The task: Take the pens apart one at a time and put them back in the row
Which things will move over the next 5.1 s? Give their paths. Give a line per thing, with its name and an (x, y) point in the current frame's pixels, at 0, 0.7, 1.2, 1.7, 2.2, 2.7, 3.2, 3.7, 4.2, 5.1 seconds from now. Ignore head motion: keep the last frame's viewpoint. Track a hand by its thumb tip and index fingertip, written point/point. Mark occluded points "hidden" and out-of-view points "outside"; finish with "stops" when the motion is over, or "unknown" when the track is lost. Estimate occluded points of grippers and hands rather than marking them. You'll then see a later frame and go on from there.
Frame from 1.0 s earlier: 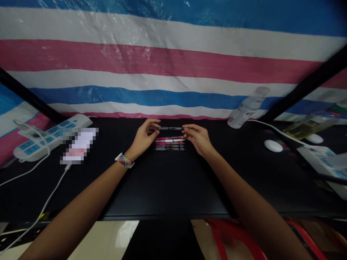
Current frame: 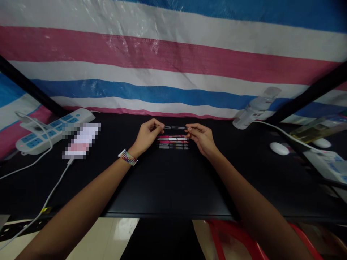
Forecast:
dark gray pen: (174, 128) (177, 126) (177, 126) (178, 125) (180, 125) (186, 123) (188, 123) (187, 122) (186, 122) (184, 121)
right hand: (186, 129)/(186, 126) (196, 123)/(185, 121) (191, 127)/(188, 121) (193, 123)/(188, 120) (196, 119)/(190, 121) (191, 125)/(192, 119) (190, 126)/(192, 119) (196, 120)/(193, 118) (193, 122)/(193, 120) (193, 122)/(188, 120)

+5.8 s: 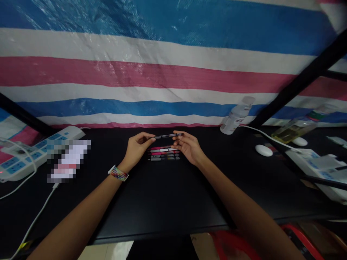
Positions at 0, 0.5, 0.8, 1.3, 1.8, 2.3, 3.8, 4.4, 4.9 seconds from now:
dark gray pen: (165, 136) (166, 141) (164, 144) (163, 158) stops
dark gray pen: (164, 159) (164, 159) (164, 159) (164, 159) (164, 159) (164, 159) (164, 142) (164, 141) (164, 139)
left hand: (157, 138)/(155, 137) (158, 142)/(159, 141) (157, 142)/(157, 144) (156, 138)/(158, 137) (155, 146)/(159, 146) (150, 150)/(155, 151) (156, 140)/(155, 143) (157, 140)/(156, 140) (156, 136)/(156, 142)
right hand: (177, 136)/(175, 132) (176, 135)/(175, 140) (174, 143)/(169, 141) (176, 139)/(171, 135) (174, 148)/(168, 143) (168, 168)/(165, 173) (170, 140)/(171, 139) (172, 140)/(171, 138) (174, 138)/(174, 136)

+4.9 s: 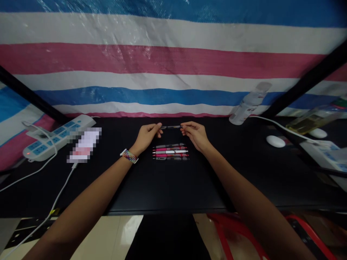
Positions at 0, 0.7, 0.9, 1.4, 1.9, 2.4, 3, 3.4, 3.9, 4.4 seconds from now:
left hand: (163, 124)/(163, 130) (162, 125)/(158, 127) (158, 121)/(155, 129) (156, 124)/(155, 121) (156, 125)/(155, 122) (156, 122)/(155, 124) (162, 124)/(158, 130) (163, 129)/(161, 123) (161, 127)/(161, 125) (164, 129)/(164, 129)
right hand: (181, 126)/(181, 125) (182, 126)/(182, 125) (184, 125)/(184, 124) (189, 123)/(189, 122) (190, 124)/(190, 121) (190, 123)/(190, 121) (182, 127)/(183, 125) stops

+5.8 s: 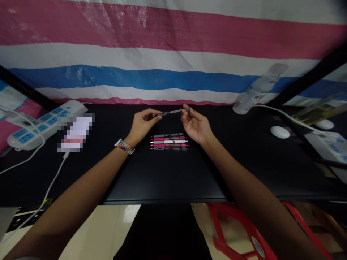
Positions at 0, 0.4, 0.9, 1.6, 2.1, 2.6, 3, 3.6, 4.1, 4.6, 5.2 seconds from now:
dark gray pen: (173, 112) (173, 113) (174, 112) (175, 113) (173, 116) (170, 130) stops
dark gray pen: (169, 149) (169, 149) (169, 149) (169, 149) (169, 149) (169, 149) (169, 149) (169, 149) (169, 149) (167, 150) (168, 142)
left hand: (164, 118)/(163, 114) (164, 118)/(163, 114) (164, 119)/(163, 115) (164, 119)/(164, 115) (161, 114)/(160, 116) (163, 127)/(160, 130) (160, 126)/(161, 131) (166, 124)/(169, 128) (163, 121)/(166, 125) (157, 117)/(161, 121) (163, 116)/(165, 127)
right hand: (187, 108)/(184, 107) (185, 110)/(184, 105) (189, 105)/(184, 106) (188, 107)/(185, 107) (182, 111)/(183, 117) (177, 129)/(174, 131) (177, 131)/(173, 130) (173, 126)/(170, 123) (173, 127)/(169, 127) (160, 149)/(161, 154) (164, 140)/(164, 142)

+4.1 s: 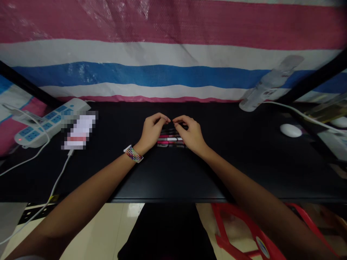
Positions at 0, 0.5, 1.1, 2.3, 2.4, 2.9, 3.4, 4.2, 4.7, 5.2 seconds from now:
dark gray pen: (172, 146) (171, 148) (171, 140) (173, 113) (172, 113) (175, 112) (175, 113) (177, 109) (177, 108) (175, 111)
left hand: (166, 118)/(170, 122) (160, 114)/(164, 119) (166, 113)/(168, 125) (164, 110)/(163, 116) (168, 114)/(164, 109) (164, 111)/(164, 117) (164, 111)/(163, 119) (158, 110)/(157, 107) (156, 108)/(156, 109) (160, 111)/(159, 111)
right hand: (176, 125)/(172, 124) (164, 147)/(164, 152) (168, 138)/(168, 140) (185, 112)/(184, 111) (185, 112)/(185, 110) (187, 110)/(187, 110) (188, 111)/(187, 110) (197, 107)/(196, 108) (199, 109)/(197, 106) (191, 112)/(190, 109)

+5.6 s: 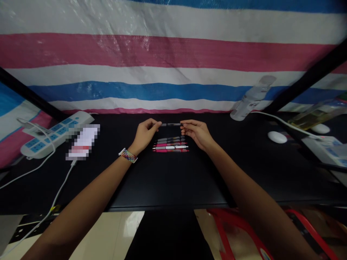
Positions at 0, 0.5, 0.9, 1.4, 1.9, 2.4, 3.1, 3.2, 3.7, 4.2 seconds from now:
dark gray pen: (171, 125) (171, 125) (172, 124) (175, 122) (176, 120) (175, 121) (175, 119) (176, 121) stops
left hand: (163, 122)/(159, 128) (161, 122)/(163, 122) (163, 124)/(164, 123) (164, 124)/(164, 121) (166, 125)/(166, 121) (165, 124)/(164, 121) (167, 126)/(166, 123) stops
right hand: (182, 123)/(181, 122) (182, 123)/(182, 122) (182, 124)/(182, 122) (190, 117)/(181, 115) (189, 116)/(186, 112) (188, 115)/(186, 114) (191, 112)/(182, 110) (191, 112)/(184, 112) (191, 113)/(188, 115) (186, 116)/(186, 114)

